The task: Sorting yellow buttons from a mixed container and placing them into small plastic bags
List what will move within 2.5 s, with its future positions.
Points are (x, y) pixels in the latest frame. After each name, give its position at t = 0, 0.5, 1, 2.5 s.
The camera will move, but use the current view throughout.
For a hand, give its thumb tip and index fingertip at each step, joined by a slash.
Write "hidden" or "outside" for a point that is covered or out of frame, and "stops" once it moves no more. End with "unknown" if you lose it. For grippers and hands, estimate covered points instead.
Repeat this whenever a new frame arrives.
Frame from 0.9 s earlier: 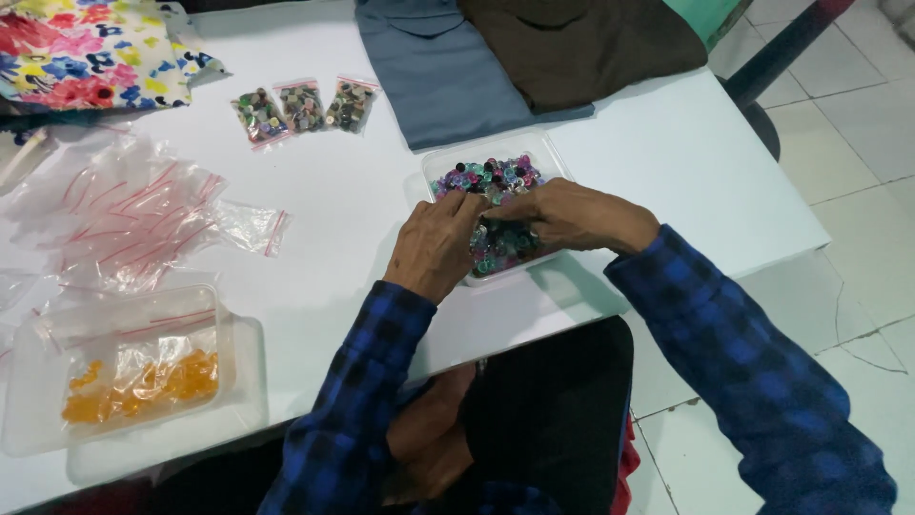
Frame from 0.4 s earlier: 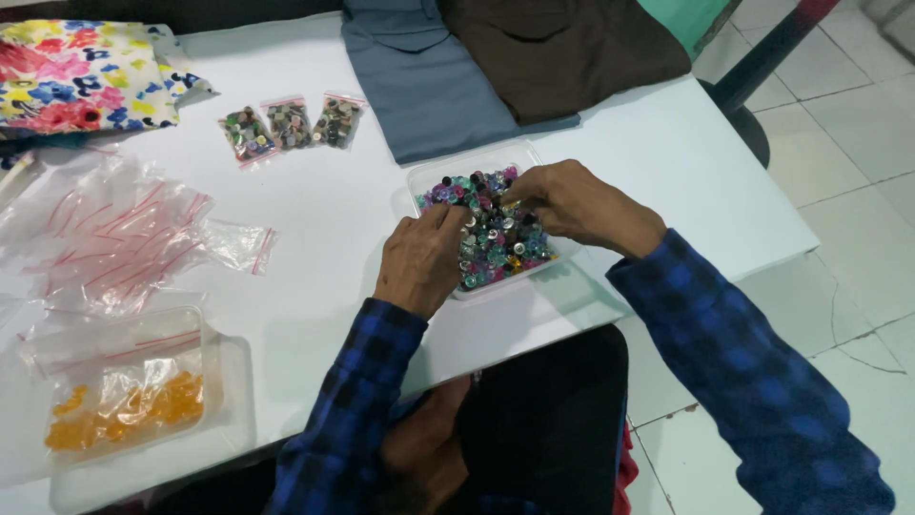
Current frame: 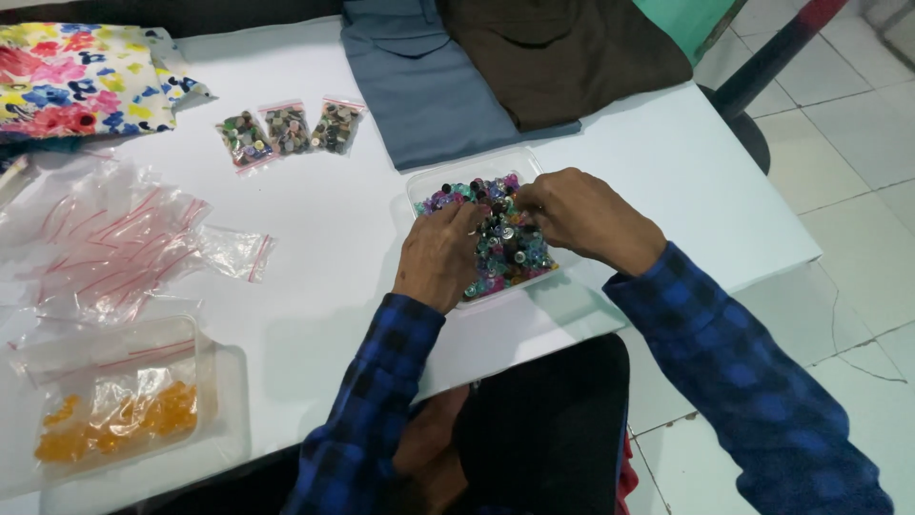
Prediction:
small yellow button: hidden (486, 214) (492, 237) hidden
right hand: (536, 215)/(525, 210) (495, 210)/(487, 204) (493, 239)/(474, 221) (495, 264)/(480, 267)

